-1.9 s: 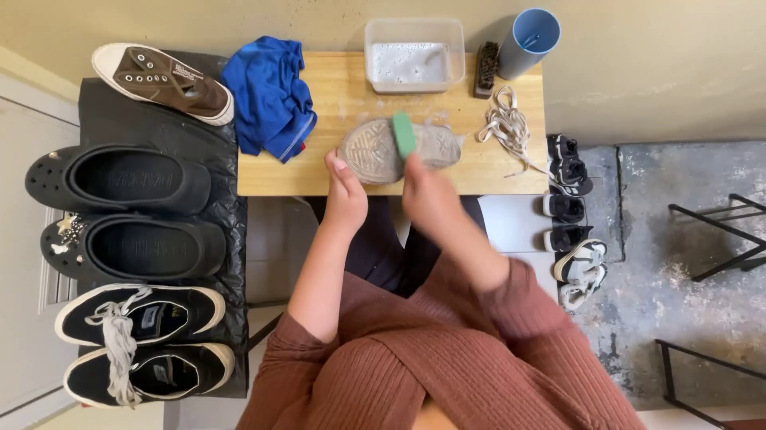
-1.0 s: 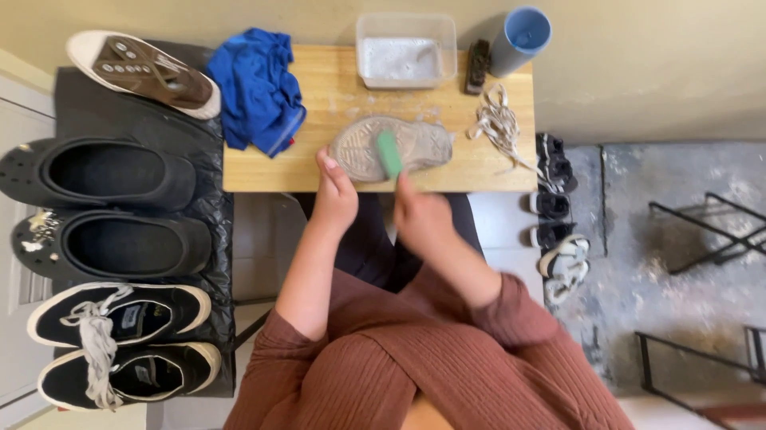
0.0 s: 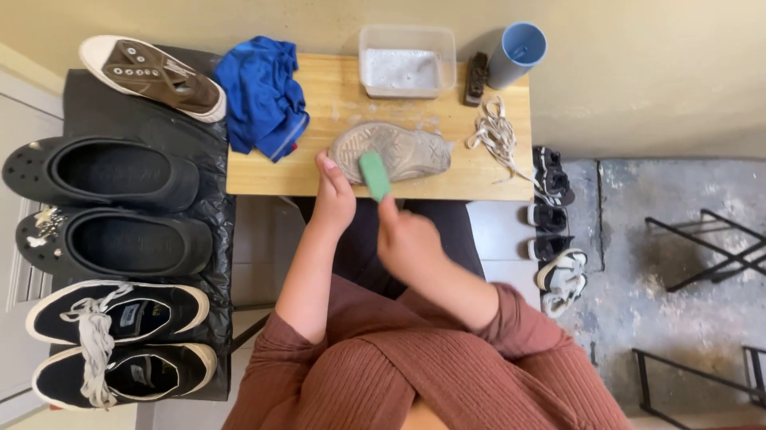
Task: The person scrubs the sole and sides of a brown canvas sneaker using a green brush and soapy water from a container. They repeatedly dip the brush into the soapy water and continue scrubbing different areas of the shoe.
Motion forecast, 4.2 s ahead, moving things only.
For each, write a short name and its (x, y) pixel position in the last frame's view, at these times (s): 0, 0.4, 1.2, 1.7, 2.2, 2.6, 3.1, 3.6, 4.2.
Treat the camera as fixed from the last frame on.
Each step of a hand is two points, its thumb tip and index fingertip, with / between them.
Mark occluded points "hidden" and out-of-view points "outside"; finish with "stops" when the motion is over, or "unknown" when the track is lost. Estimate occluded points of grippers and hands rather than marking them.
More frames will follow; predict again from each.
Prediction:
green scrubbing brush: (376, 179) (372, 177) (367, 153) (387, 127) (382, 178) (418, 163) (445, 154) (410, 170) (449, 163)
left hand: (325, 160)/(334, 145) (329, 161)/(338, 147) (331, 169)/(337, 152) (327, 166)/(334, 150) (324, 166)/(331, 151) (321, 169)/(330, 155) (313, 172)/(323, 158) (310, 159)/(310, 154) (311, 164)/(310, 161)
right hand: (383, 226)/(386, 202) (383, 222)/(382, 198) (375, 198)/(378, 172) (389, 168)/(393, 158) (386, 222)/(388, 203) (419, 200)/(422, 187) (443, 182)/(446, 176) (414, 205)/(417, 189) (443, 190)/(447, 187)

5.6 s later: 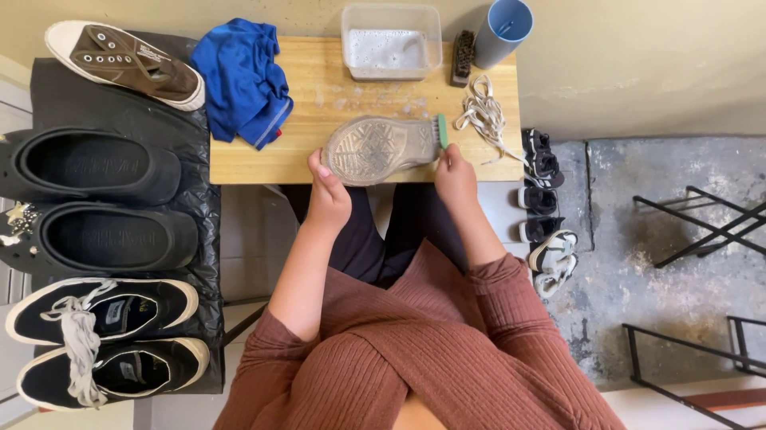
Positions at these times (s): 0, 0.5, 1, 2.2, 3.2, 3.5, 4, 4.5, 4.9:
brown canvas sneaker: (381, 147) (375, 148) (380, 149) (373, 141) (361, 130) (360, 125) (367, 121) (371, 120) (373, 117)
green scrubbing brush: (442, 135) (390, 137) (433, 128) (413, 128) (413, 39) (402, 41) (380, 40) (388, 46) (387, 48)
left hand: (323, 167)/(326, 144) (312, 172)/(318, 143) (322, 178)/(329, 148) (316, 164)/(320, 142) (288, 137)/(295, 127) (300, 151)/(311, 142) (320, 147)/(318, 143) (322, 145)/(321, 140) (324, 142)/(324, 137)
right hand: (443, 154)/(443, 158) (398, 172)/(395, 174) (441, 150)/(437, 149) (413, 160)/(411, 153) (419, 48)/(427, 53) (404, 53)/(418, 48) (392, 45)/(397, 46) (405, 54)/(405, 50) (406, 55)/(406, 53)

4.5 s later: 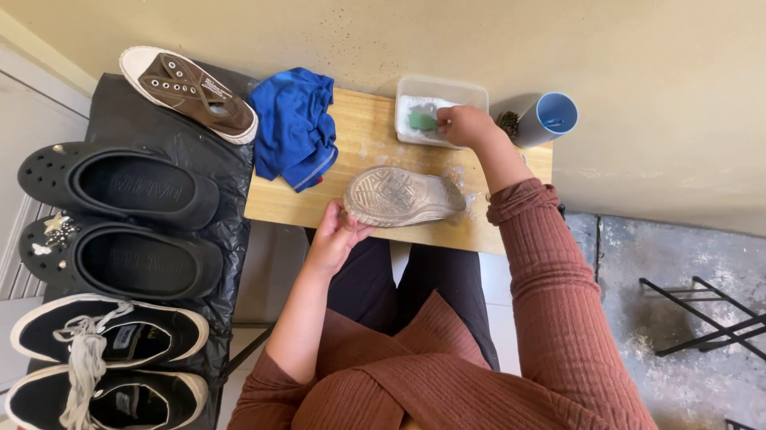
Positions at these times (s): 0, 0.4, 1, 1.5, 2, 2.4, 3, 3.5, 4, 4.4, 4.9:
green scrubbing brush: (425, 122) (424, 123) (463, 110) (464, 112) (399, 190) (412, 195) (446, 184) (407, 197) (459, 194) (460, 194) (418, 205)
left hand: (352, 214)/(350, 207) (354, 212)/(354, 204) (351, 212)/(352, 196) (340, 208)/(346, 203) (335, 208)/(340, 198) (344, 214)/(347, 199) (352, 213)/(352, 194) stops
right hand: (440, 132)/(440, 128) (440, 132)/(440, 130) (481, 118)/(478, 124) (476, 123)/(473, 129) (423, 216)/(421, 201) (416, 235)/(411, 221) (443, 215)/(440, 202) (412, 236)/(407, 226) (458, 222)/(453, 215) (458, 219)/(455, 209) (417, 242)/(412, 230)

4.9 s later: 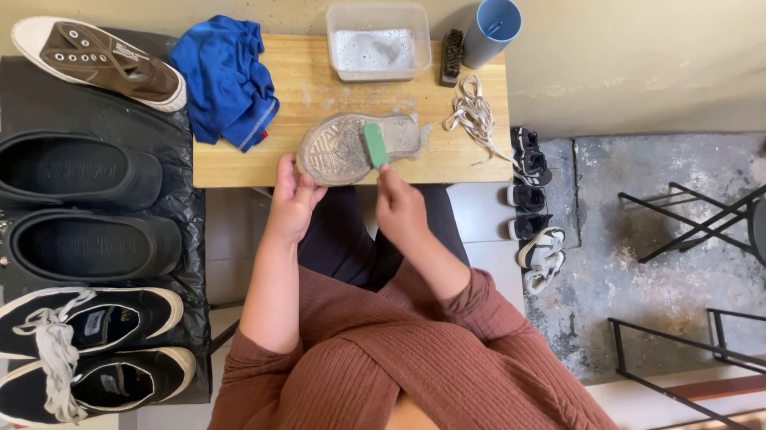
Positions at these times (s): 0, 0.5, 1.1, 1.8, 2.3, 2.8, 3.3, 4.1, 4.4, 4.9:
brown canvas sneaker: (357, 146) (353, 146) (357, 149) (365, 147) (372, 149) (370, 152) (373, 151) (362, 145) stops
green scrubbing brush: (376, 147) (417, 138) (368, 143) (366, 135) (384, 125) (399, 123) (357, 156) (357, 158) (341, 170) (415, 145)
left hand: (307, 169)/(303, 152) (303, 173)/(300, 156) (311, 177)/(304, 149) (323, 178)/(310, 144) (330, 179)/(317, 144) (334, 181)/(323, 145) (333, 181)/(321, 145) (317, 173)/(302, 144) stops
right hand: (382, 186)/(375, 175) (421, 166)/(417, 162) (377, 185)/(371, 174) (377, 177)/(371, 174) (393, 162)/(389, 155) (407, 157)/(404, 152) (368, 196)/(363, 198) (368, 197)/(364, 198) (359, 210)/(352, 209) (417, 176)/(415, 172)

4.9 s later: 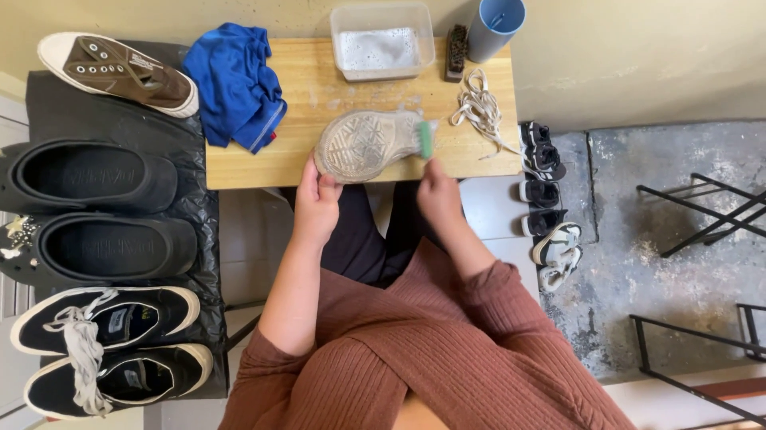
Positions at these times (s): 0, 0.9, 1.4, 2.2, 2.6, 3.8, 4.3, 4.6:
brown canvas sneaker: (369, 142) (369, 148) (371, 146) (376, 142) (376, 146) (382, 150) stops
green scrubbing brush: (425, 143) (382, 153) (413, 130) (426, 118) (429, 114) (394, 126) (371, 147) (359, 172)
left hand: (328, 171)/(312, 142) (326, 174)/(311, 146) (330, 179)/(312, 149) (334, 180)/(317, 152) (341, 186)/(322, 155) (352, 189)/(338, 155) stops
right hand: (427, 174)/(426, 171) (394, 194)/(389, 180) (418, 162)/(414, 154) (429, 146)/(433, 144) (433, 137)/(436, 139) (402, 166)/(402, 166) (392, 186)/(388, 179) (378, 211)/(373, 197)

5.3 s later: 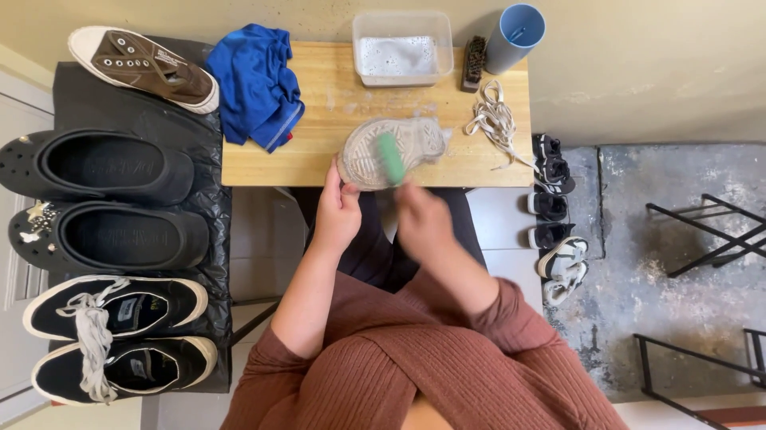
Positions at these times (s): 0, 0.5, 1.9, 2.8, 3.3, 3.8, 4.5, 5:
green scrubbing brush: (391, 161) (404, 168) (421, 152) (430, 133) (399, 155) (428, 133) (424, 152) (441, 141)
left hand: (351, 182)/(332, 153) (345, 177)/(327, 151) (353, 194)/(333, 162) (360, 198)/(343, 165) (363, 198)/(350, 163) (367, 198)/(357, 160) (352, 197)/(341, 164) (354, 198)/(341, 164)
right hand: (401, 201)/(398, 200) (408, 203)/(408, 203) (425, 183)/(426, 183) (431, 162)/(429, 163) (404, 193)/(408, 199) (431, 165)/(432, 164) (427, 187)/(424, 179) (438, 172)/(442, 159)

